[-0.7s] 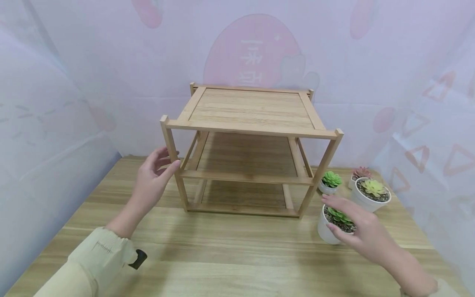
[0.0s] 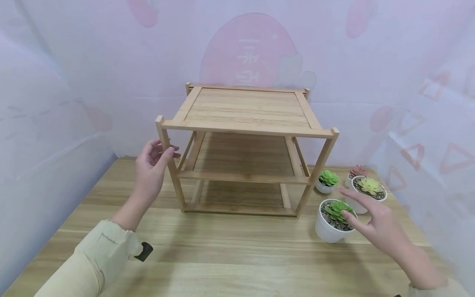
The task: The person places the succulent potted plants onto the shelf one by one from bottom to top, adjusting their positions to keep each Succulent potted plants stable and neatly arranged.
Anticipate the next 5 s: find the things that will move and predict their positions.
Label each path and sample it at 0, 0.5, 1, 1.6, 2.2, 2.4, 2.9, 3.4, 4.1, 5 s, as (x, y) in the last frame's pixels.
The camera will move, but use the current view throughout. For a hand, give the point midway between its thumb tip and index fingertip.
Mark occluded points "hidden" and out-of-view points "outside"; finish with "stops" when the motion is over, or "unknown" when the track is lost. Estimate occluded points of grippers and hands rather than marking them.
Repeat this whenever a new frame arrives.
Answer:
large white pot with green succulent: (335, 220) (335, 220) (335, 220) (335, 220) (336, 220) (335, 220) (335, 219) (333, 218) (327, 221) (313, 224)
right hand: (333, 201) (342, 201) (344, 205) (332, 213) (332, 217) (332, 217) (331, 218) (330, 215) (324, 217) (309, 221)

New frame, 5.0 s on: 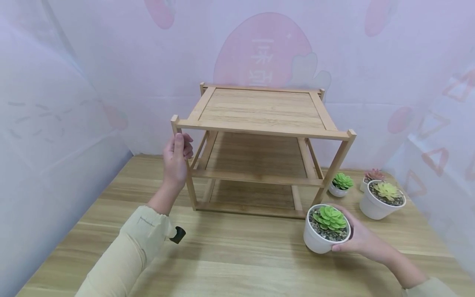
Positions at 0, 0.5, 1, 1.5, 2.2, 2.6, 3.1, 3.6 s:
large white pot with green succulent: (327, 228) (315, 229) (305, 224) (288, 220) (271, 208) (263, 204) (255, 201) (250, 198)
right hand: (322, 224) (311, 227) (302, 221) (283, 218) (266, 206) (257, 202) (250, 198) (244, 195)

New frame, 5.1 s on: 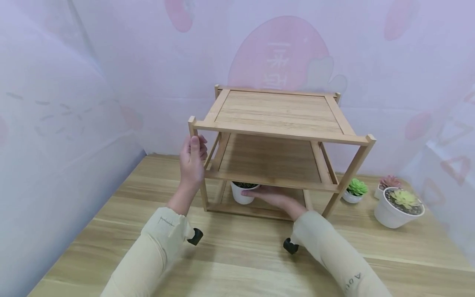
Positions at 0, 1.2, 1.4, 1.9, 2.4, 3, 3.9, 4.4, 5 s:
right hand: (242, 186) (232, 186) (232, 186) (237, 188) (244, 186) (250, 190) (257, 202) (269, 207) (288, 218)

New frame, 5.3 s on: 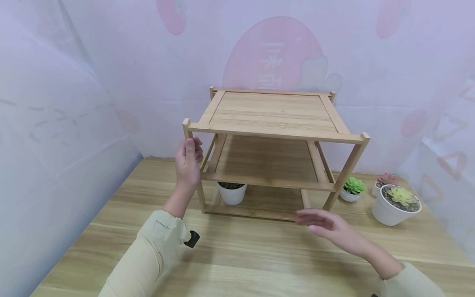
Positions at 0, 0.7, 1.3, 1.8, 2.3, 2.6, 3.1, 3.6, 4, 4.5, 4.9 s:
right hand: (297, 218) (323, 219) (345, 219) (368, 217) (393, 210) (410, 208) (423, 202) (427, 196) (421, 202) (412, 201) (403, 203)

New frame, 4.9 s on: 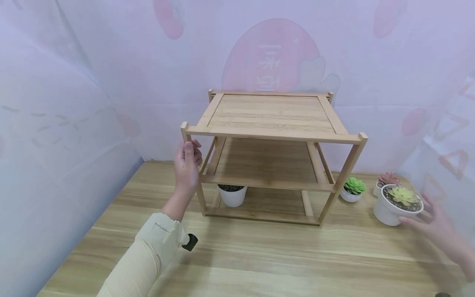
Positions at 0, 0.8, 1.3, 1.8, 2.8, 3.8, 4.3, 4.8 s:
large white pot with yellow succulent: (398, 204) (398, 204) (398, 204) (397, 204) (394, 205) (388, 207) (383, 207) (380, 208)
right hand: (405, 202) (391, 196) (388, 197) (389, 193) (385, 193) (384, 200) (379, 199) (379, 203)

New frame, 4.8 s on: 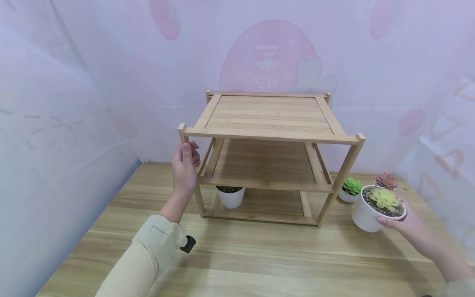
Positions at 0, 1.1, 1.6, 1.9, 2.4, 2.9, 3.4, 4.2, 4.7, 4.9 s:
large white pot with yellow succulent: (378, 208) (372, 215) (367, 219) (365, 222) (360, 225) (354, 229) (340, 231) (320, 223) (312, 220) (307, 218)
right hand: (376, 203) (370, 211) (366, 215) (359, 218) (356, 221) (350, 225) (336, 226) (317, 220) (307, 217) (301, 217)

